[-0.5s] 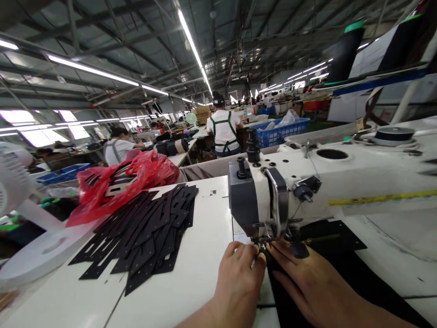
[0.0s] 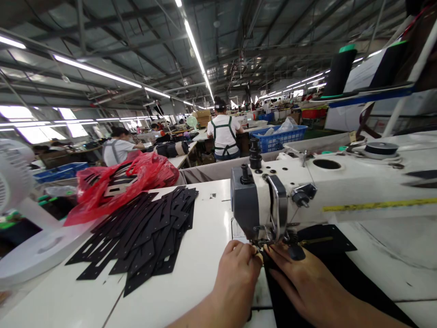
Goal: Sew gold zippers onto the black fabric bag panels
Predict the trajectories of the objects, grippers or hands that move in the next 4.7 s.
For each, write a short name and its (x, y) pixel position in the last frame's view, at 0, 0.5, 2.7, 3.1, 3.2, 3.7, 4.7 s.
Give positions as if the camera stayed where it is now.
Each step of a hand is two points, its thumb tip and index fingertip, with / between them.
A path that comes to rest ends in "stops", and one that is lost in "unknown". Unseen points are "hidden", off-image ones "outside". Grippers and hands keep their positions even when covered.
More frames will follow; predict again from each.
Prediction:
black fabric panel with gold zipper and trim: (335, 269) (330, 264) (322, 316) (319, 301) (320, 299) (315, 298) (318, 274)
left hand: (263, 260)/(261, 261) (262, 257)/(261, 258) (265, 266)/(274, 261) (258, 300)/(264, 289) (259, 297)/(262, 289) (264, 283)/(262, 288) (266, 286)/(271, 275)

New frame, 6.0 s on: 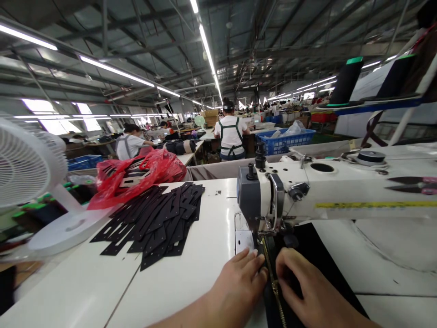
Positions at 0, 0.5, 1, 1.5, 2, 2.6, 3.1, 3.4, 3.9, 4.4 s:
black fabric panel with gold zipper and trim: (315, 260) (311, 255) (310, 250) (308, 242) (310, 242) (305, 250) (295, 265) (307, 254) (307, 244) (304, 242)
left hand: (267, 278)/(271, 271) (268, 274)/(271, 269) (267, 258)/(269, 256) (263, 258)/(267, 256) (264, 263)/(270, 256) (261, 269)/(271, 262) (263, 260)/(258, 260) (267, 271)/(269, 271) (260, 254)/(261, 261) (260, 262)/(264, 262)
right hand: (285, 273)/(278, 275) (281, 280)/(269, 256) (275, 253)/(262, 244) (273, 243)/(264, 241) (271, 240)/(267, 240) (281, 289)/(271, 260) (278, 249)/(267, 252) (295, 285)/(270, 272) (286, 262)/(265, 254) (280, 264)/(264, 254)

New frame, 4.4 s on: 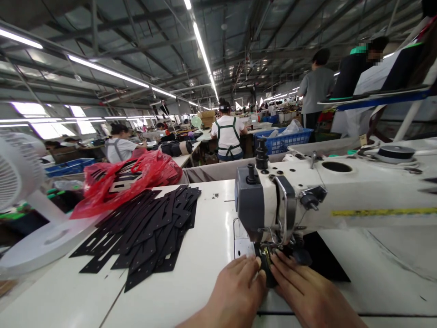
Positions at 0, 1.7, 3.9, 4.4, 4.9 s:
black fabric panel with gold zipper and trim: (314, 253) (310, 245) (332, 287) (331, 302) (347, 290)
left hand: (264, 279)/(268, 278) (263, 260)/(263, 264) (328, 322)/(333, 310) (262, 274)/(266, 268) (263, 275)/(265, 266)
right hand: (287, 281)/(268, 268) (281, 256)/(268, 257) unknown

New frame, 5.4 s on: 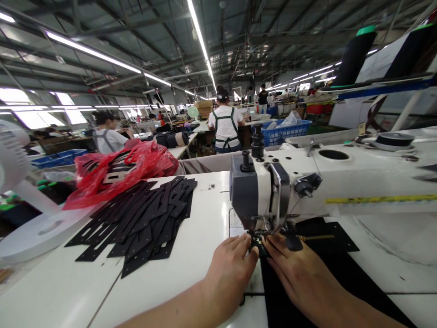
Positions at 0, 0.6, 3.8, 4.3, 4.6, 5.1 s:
black fabric panel with gold zipper and trim: (333, 266) (323, 256) hidden hidden hidden hidden

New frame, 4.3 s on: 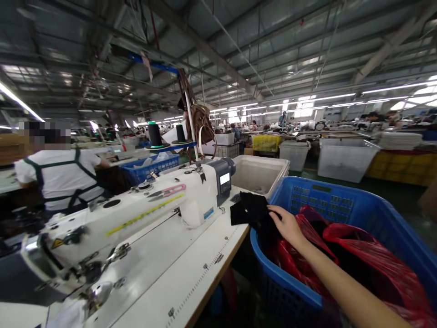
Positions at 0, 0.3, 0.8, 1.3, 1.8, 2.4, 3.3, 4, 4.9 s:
black fabric panel with gold zipper: (256, 210) (249, 213) (184, 290) outside (176, 288) (160, 284) (163, 295) (157, 291) (152, 302)
right hand: (267, 210)/(266, 207) (266, 194)/(258, 195) (213, 231)/(204, 233) (219, 266)/(205, 256) (220, 241)/(207, 239) (183, 250)/(180, 252) (175, 252)/(181, 251) outside/(122, 299) outside/(119, 302)

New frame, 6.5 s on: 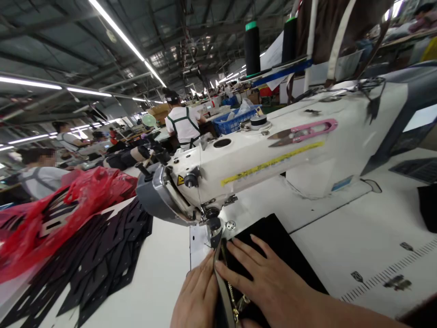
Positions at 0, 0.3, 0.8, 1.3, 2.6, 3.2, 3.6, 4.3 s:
black fabric panel with gold zipper: (270, 264) (268, 266) (267, 268) (260, 255) (258, 236) (259, 232) (253, 228) (253, 227)
black slotted zipper trim strip: (222, 287) (221, 290) (229, 287) (229, 275) (219, 258) (225, 252) (227, 246) (227, 244)
left hand: (215, 288)/(223, 258) (213, 291)/(222, 261) (215, 282)/(224, 262) (220, 274)/(227, 259) (211, 254)/(218, 236) (211, 254)/(220, 242) (213, 246)/(219, 236) (215, 246)/(220, 236)
right hand: (241, 325)/(216, 264) (238, 327)/(216, 266) (247, 295)/(218, 262) (250, 280)/(217, 261) (233, 261)/(209, 236) (231, 249)/(212, 237) (240, 246)/(213, 244) (239, 244)/(214, 242)

